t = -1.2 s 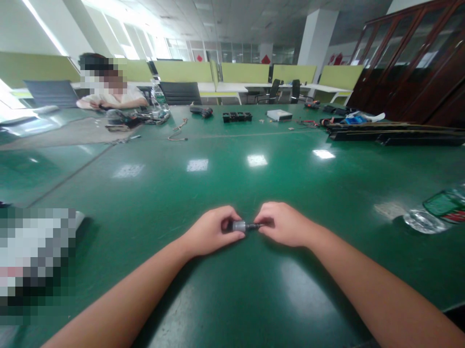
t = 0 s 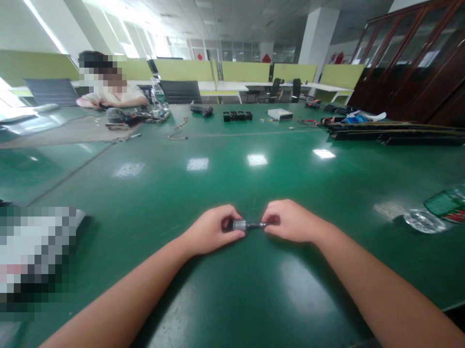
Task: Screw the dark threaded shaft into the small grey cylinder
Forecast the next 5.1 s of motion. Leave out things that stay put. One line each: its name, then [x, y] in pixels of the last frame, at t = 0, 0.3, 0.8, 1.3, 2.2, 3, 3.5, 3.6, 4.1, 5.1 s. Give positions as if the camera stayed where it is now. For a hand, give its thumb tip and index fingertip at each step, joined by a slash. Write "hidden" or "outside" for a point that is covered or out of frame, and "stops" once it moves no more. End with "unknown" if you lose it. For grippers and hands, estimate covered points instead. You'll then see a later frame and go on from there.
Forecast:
right hand: [266, 229]/[263, 227] [270, 228]/[266, 226] [266, 227]/[263, 226] [264, 232]/[246, 216] [252, 229]/[247, 227] [257, 229]/[251, 227] [259, 229]/[252, 227] [258, 230]/[253, 228] [259, 228]/[255, 226] [265, 226]/[262, 224]

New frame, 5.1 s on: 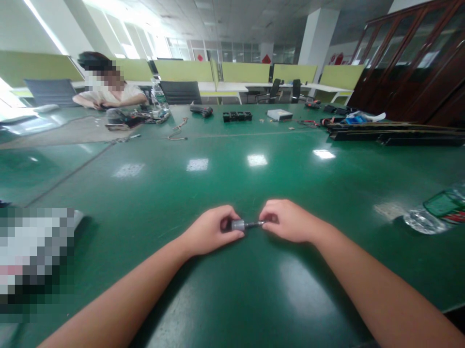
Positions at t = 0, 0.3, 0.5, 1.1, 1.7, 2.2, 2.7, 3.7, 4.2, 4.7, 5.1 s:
right hand: [265, 227]/[262, 225] [270, 223]/[266, 223] [268, 225]/[264, 224] [260, 232]/[250, 224] [254, 230]/[249, 227] [257, 230]/[250, 228] [259, 230]/[253, 228] [261, 230]/[258, 228] [264, 229]/[260, 227] [267, 229]/[263, 227] [271, 227]/[268, 225]

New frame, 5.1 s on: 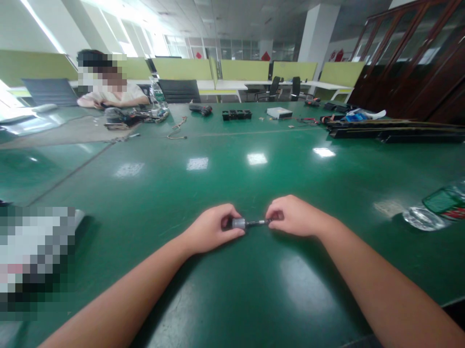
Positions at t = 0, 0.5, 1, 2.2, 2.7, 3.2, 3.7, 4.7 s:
right hand: [271, 225]/[267, 223] [267, 225]/[264, 223] [260, 230]/[248, 218] [256, 227]/[250, 226] [257, 227]/[252, 226] [260, 226]/[255, 225] [263, 227]/[257, 226] [269, 224]/[262, 224]

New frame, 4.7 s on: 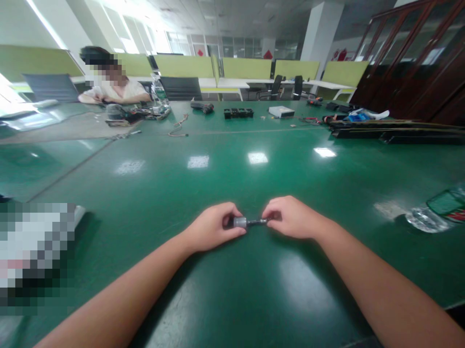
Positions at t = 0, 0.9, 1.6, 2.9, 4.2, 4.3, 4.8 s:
right hand: [270, 223]/[264, 223] [262, 227]/[249, 216] [254, 228]/[248, 224] [261, 225]/[255, 224] [267, 224]/[261, 223] stops

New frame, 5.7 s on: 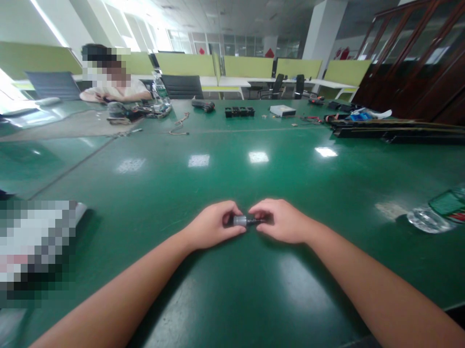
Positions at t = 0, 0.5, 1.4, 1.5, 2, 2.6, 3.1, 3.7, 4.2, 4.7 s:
right hand: [261, 226]/[251, 217] [260, 226]/[253, 219] [256, 224]/[252, 223] [257, 224]/[253, 223] [260, 224]/[254, 223] [262, 224]/[257, 223] [264, 224]/[260, 223] [267, 223]/[262, 221] [270, 223]/[265, 221] [271, 222]/[266, 220]

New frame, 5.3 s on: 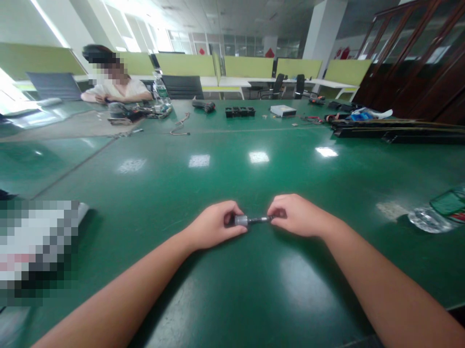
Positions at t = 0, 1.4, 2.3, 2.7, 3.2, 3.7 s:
right hand: [274, 221]/[270, 220] [256, 225]/[251, 223] [259, 225]/[255, 223] [261, 224]/[257, 222] [264, 223]/[259, 222] [265, 223]/[260, 222]

